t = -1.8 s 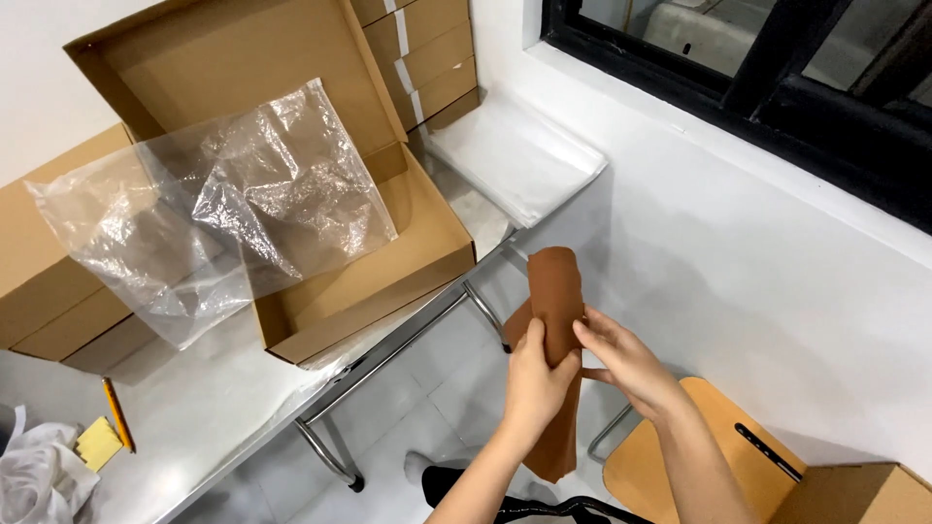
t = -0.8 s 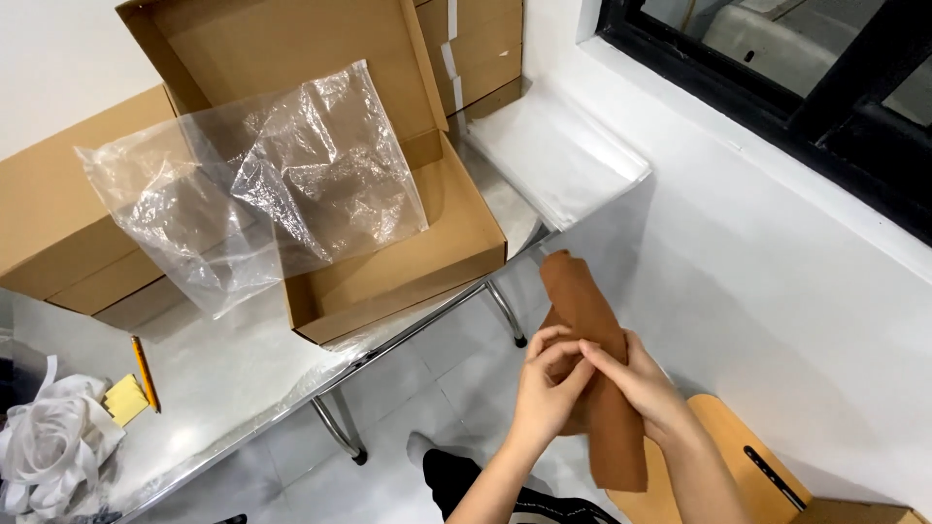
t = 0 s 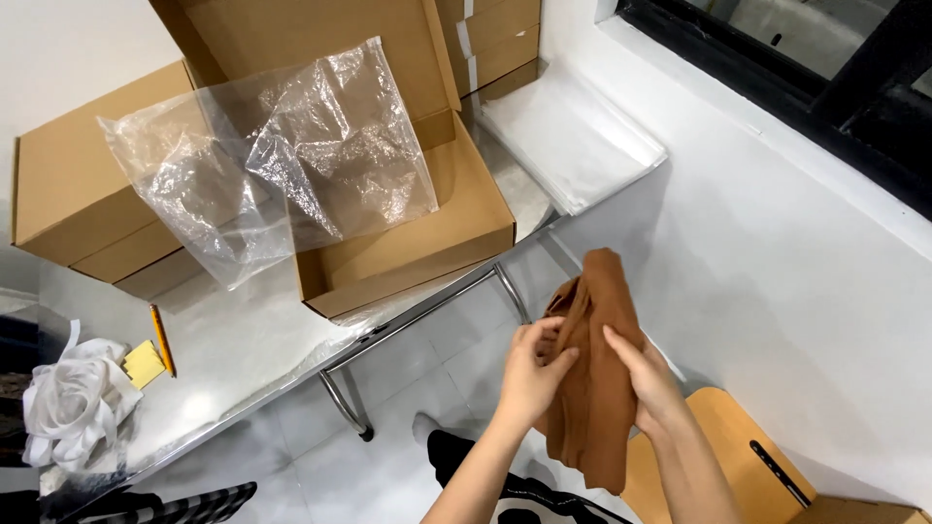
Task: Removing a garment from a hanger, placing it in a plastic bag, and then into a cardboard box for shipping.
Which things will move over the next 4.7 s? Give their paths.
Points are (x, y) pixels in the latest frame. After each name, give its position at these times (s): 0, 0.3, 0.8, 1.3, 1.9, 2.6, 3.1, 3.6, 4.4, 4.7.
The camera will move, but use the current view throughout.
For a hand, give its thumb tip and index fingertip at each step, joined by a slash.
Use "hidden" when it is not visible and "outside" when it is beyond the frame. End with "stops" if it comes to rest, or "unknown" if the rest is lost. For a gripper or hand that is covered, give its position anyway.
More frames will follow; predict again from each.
brown top: (594, 371) (582, 352) (428, 393) outside outside outside outside outside outside outside
left hand: (574, 353)/(566, 325) (536, 374)/(539, 353) (398, 429)/(401, 393) outside outside outside outside outside outside outside
right hand: (605, 327)/(598, 319) (605, 335)/(588, 321) (479, 390)/(473, 384) outside outside outside outside outside outside outside

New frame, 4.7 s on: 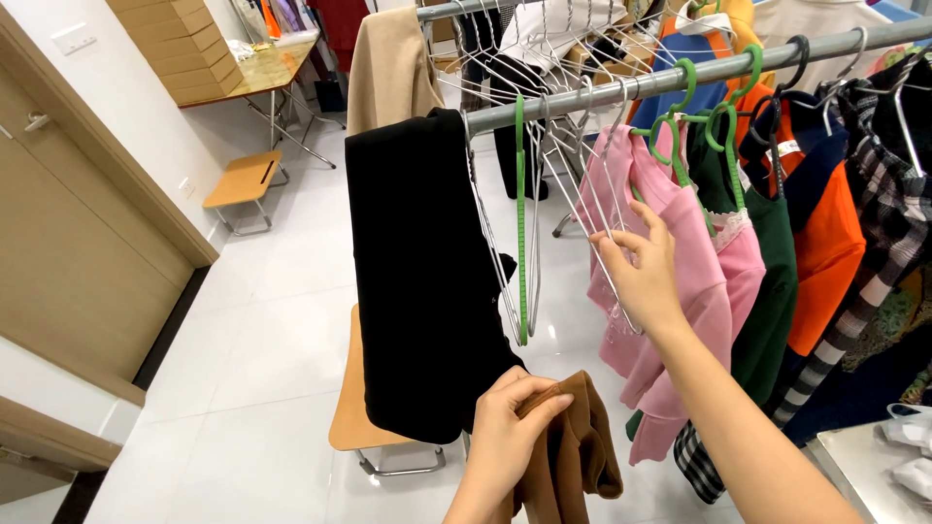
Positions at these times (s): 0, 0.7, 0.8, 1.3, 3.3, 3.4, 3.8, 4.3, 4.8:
brown top: (571, 448) (583, 450) (578, 450) (560, 437) (652, 449) (682, 487) outside outside outside
silver wire hanger: (615, 218) (625, 220) (626, 217) (663, 218) (722, 341) (754, 368) outside outside outside
silver wire hanger: (590, 221) (606, 212) (607, 209) (639, 215) (625, 220) stops
left hand: (566, 397)/(569, 397) (580, 410)/(583, 407) (578, 409)/(580, 407) (560, 377)/(556, 381) (637, 445)/(636, 447) unknown
right hand: (602, 240)/(589, 242) (622, 230)/(609, 231) (623, 224)/(611, 222) (659, 225)/(643, 221) (765, 396)/(728, 381) (833, 494)/(793, 469) outside outside outside

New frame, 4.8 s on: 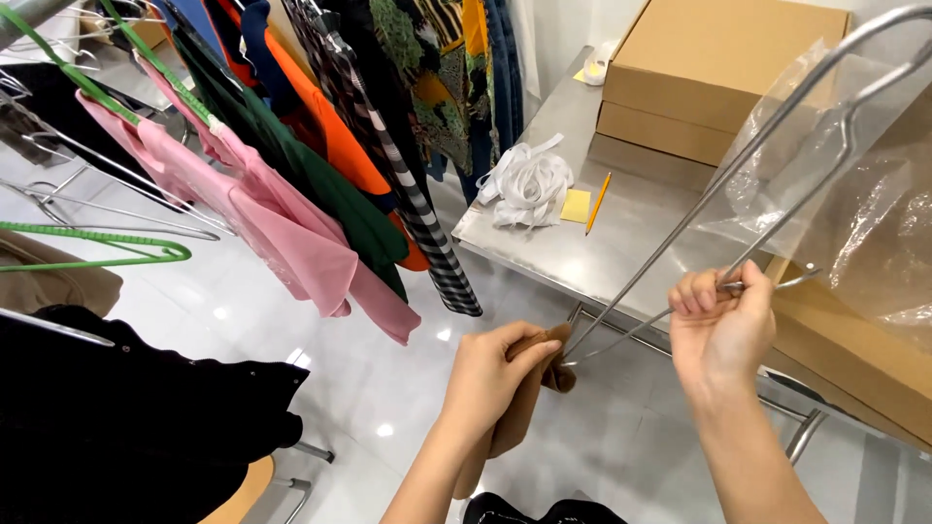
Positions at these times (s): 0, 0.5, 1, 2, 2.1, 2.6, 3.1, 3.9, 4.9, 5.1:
brown top: (517, 400) (468, 410) (437, 435) (404, 446) (412, 437) (408, 420) (378, 428) (290, 360) (102, 216) (86, 173)
silver wire hanger: (735, 233) (541, 325) (517, 315) (432, 351) (434, 354) (407, 338) (417, 333) (292, 222) (94, 135) (93, 111)
silver wire hanger: (124, 175) (124, 175) (124, 175) (124, 175) (124, 175) (124, 175) (124, 175) (124, 175) (21, 192) (28, 179)
left hand: (551, 344)/(549, 354) (461, 363)/(460, 367) (364, 397)/(364, 388) (354, 399)/(342, 399) (354, 397)/(339, 402) (292, 390)/(282, 404) (315, 332)/(307, 339) (271, 302)/(293, 300) (204, 235)/(231, 237) (234, 232)/(257, 232)
right hand: (737, 266)/(726, 292) (577, 281)/(572, 306) (579, 252)/(570, 289) (407, 321)/(411, 344) (419, 340)/(425, 332) (574, 338)/(565, 319) (543, 385)/(523, 380) (385, 293)/(367, 277) (182, 162)/(181, 167) (238, 79)/(232, 64)

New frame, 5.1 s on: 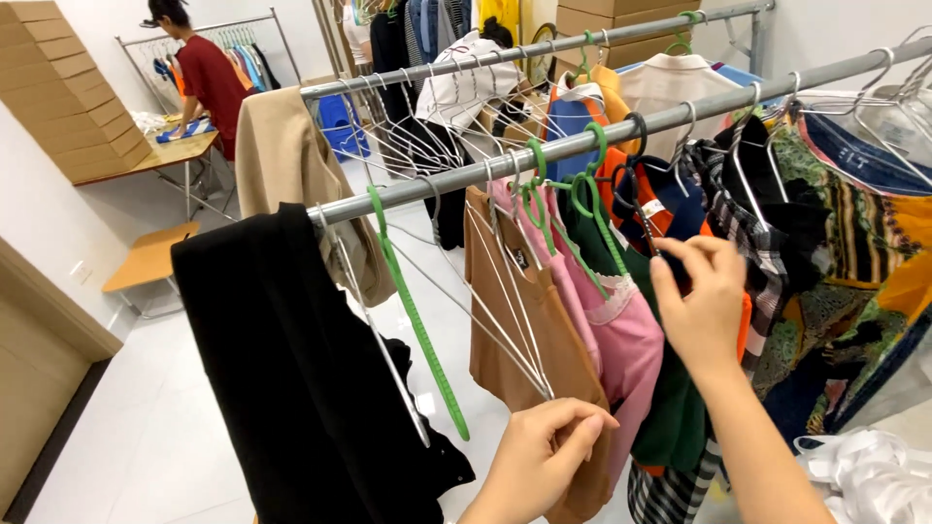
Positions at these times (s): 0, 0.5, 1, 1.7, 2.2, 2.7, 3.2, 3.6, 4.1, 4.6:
brown top: (532, 327) (532, 327) (532, 327) (532, 327) (532, 327) (532, 327) (531, 309) (553, 355) stops
silver wire hanger: (510, 226) (510, 226) (510, 226) (510, 226) (510, 226) (510, 226) (553, 215) (572, 198) hidden hidden
silver wire hanger: (502, 306) (525, 267) (525, 267) (525, 267) (525, 267) (525, 267) (525, 267) (525, 267) hidden hidden
pink T-shirt on green hanger: (561, 277) (561, 277) (554, 300) (546, 291) (574, 301) (612, 267) (592, 306) stops
pink lace-trimmed top on green hanger: (626, 342) (611, 321) (595, 328) (606, 328) (628, 337) (662, 322) (660, 446) stops
dark green top on hanger: (667, 378) (667, 378) (667, 378) (662, 303) (722, 441) stops
orange and navy polo on hanger: (699, 255) (699, 255) (711, 285) (730, 229) (718, 295) stops
black and white plaid shirt on hanger: (757, 277) (749, 286) (775, 307) (766, 275) stops
left hand: (595, 418)/(614, 431) (679, 362)/(686, 354) (654, 365)/(657, 353) (625, 344)/(615, 296) (585, 345)/(576, 295) (637, 337)/(632, 283) (566, 378)/(571, 339) (623, 431)/(630, 395) outside outside
right hand: (660, 261)/(660, 245) (718, 270)/(736, 255) (757, 254)/(733, 237) (670, 263)/(673, 240) (644, 275)/(634, 244) (600, 276)/(590, 261) (534, 261)/(532, 261) (593, 340)/(583, 313) outside unknown

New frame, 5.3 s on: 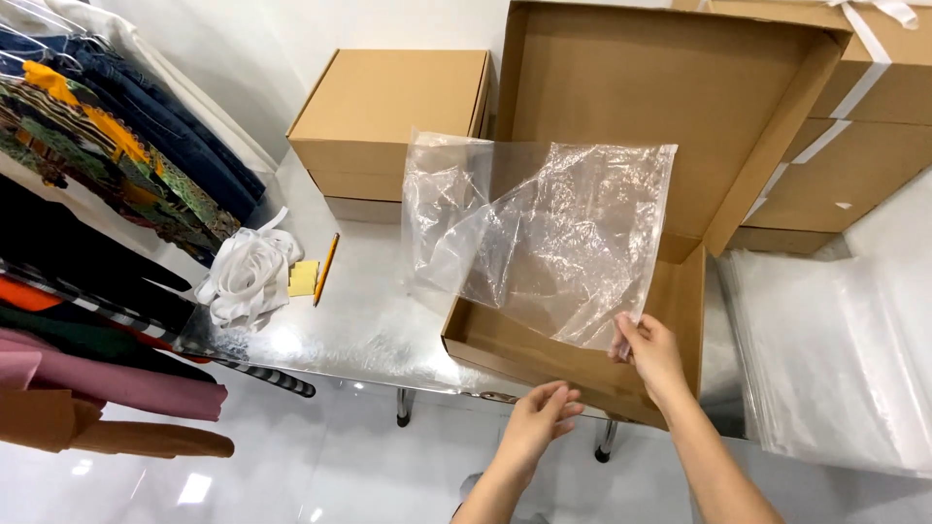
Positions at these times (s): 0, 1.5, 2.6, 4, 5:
clear plastic zip bag: (539, 233) (534, 332) (576, 365) (564, 368) (553, 363)
left hand: (563, 390)/(571, 386) (364, 356)/(368, 354) (412, 359)/(412, 372) (419, 328)/(424, 335) (374, 337)/(376, 335)
right hand: (619, 318)/(611, 327) (670, 384)/(663, 382) (748, 432)/(739, 432) (720, 395)/(718, 390) (696, 323)/(689, 329)

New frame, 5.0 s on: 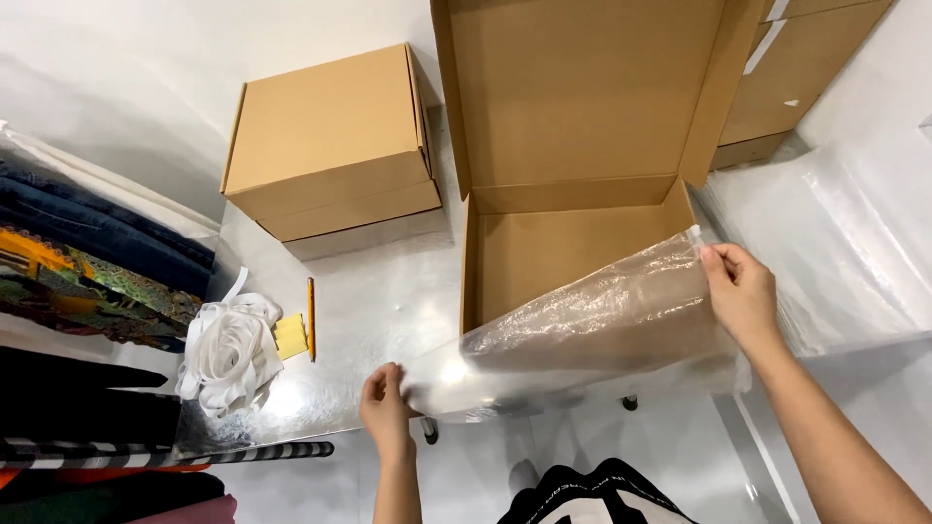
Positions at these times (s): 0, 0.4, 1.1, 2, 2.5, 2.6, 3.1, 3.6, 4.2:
clear plastic zip bag: (582, 335) (556, 355) (554, 352) (522, 308) (528, 323) (527, 325) (528, 332) (538, 325) (515, 317)
left hand: (390, 367)/(391, 364) (534, 292)/(530, 281) (542, 277)/(544, 278) (386, 217)/(394, 222) (409, 358)/(412, 347) (417, 368)/(417, 355) (422, 369)/(429, 367) (396, 308)/(400, 305) (359, 282)/(357, 256)
right hand: (706, 252)/(699, 259) (577, 284)/(571, 293) (540, 263)/(551, 277) (649, 192)/(641, 210) (615, 209)/(614, 222) (621, 216)/(624, 222) (636, 360)/(634, 358) (683, 260)/(675, 265) (633, 225)/(620, 212)

